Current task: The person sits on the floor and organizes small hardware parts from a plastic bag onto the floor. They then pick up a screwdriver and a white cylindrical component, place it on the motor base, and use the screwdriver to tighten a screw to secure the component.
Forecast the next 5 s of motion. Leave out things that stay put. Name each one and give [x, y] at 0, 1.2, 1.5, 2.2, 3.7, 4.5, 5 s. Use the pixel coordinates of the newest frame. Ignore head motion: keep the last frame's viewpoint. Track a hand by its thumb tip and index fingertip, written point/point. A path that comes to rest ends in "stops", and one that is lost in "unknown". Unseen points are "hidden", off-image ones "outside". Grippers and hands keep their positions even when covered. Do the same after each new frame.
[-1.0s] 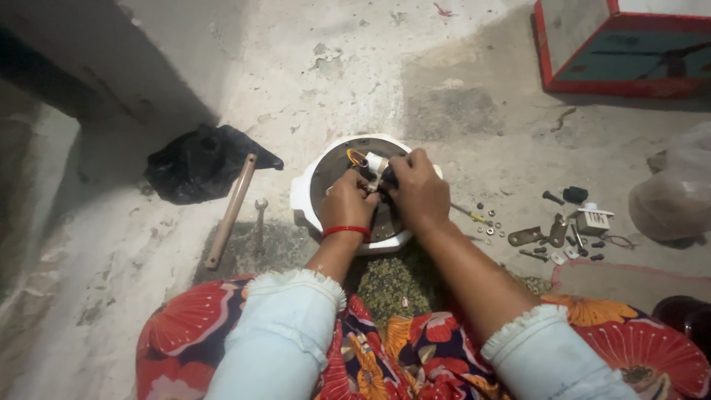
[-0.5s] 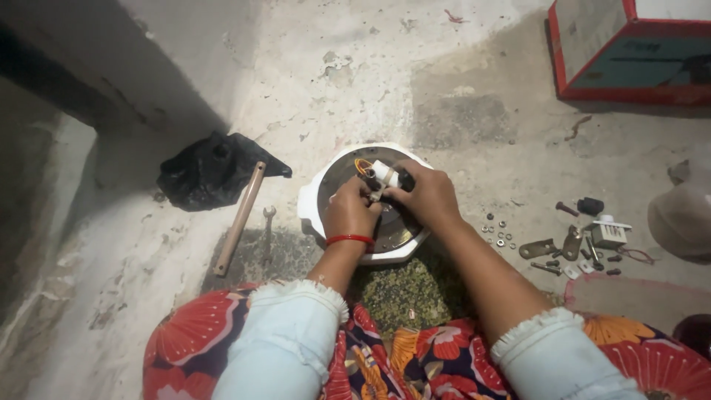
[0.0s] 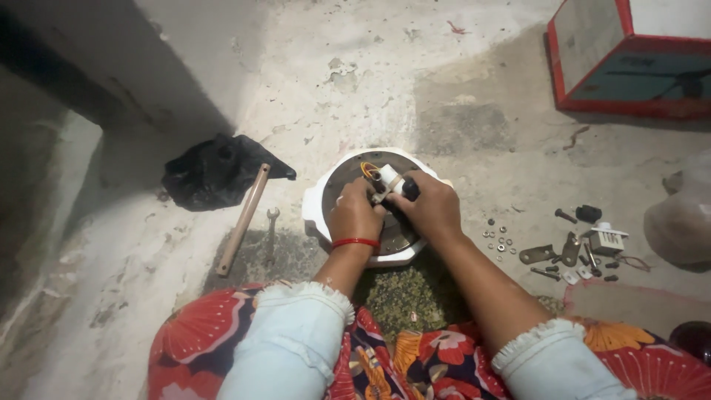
black-handled screwdriver: [410, 191] [409, 195] [408, 194] [407, 196] [414, 184] [446, 179] [501, 206]
right hand: [390, 197]/[405, 176] [386, 199]/[410, 186] [385, 199]/[410, 187] [385, 198]/[412, 179] [397, 191]/[414, 173] [433, 171]/[447, 151] [514, 191]/[524, 164]

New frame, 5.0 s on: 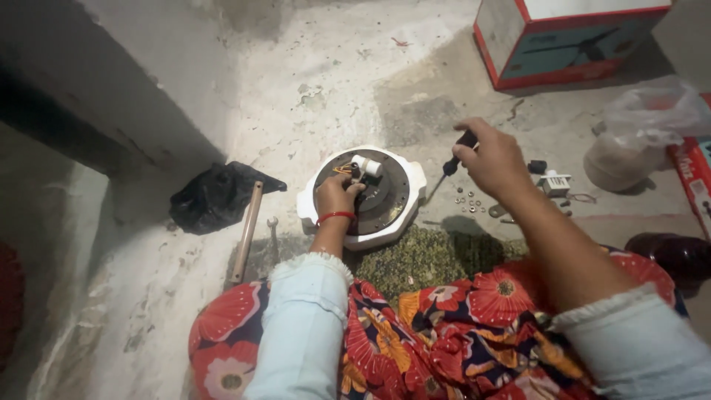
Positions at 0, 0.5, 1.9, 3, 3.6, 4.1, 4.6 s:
black-handled screwdriver: [450, 167] [458, 175] [427, 197] [419, 198] [419, 196] stops
right hand: [456, 152]/[459, 130] [477, 178]/[476, 164] [464, 217]/[456, 204] [453, 217]/[446, 205] [449, 202]/[443, 192] [454, 205]/[458, 197] [451, 193]/[447, 184]

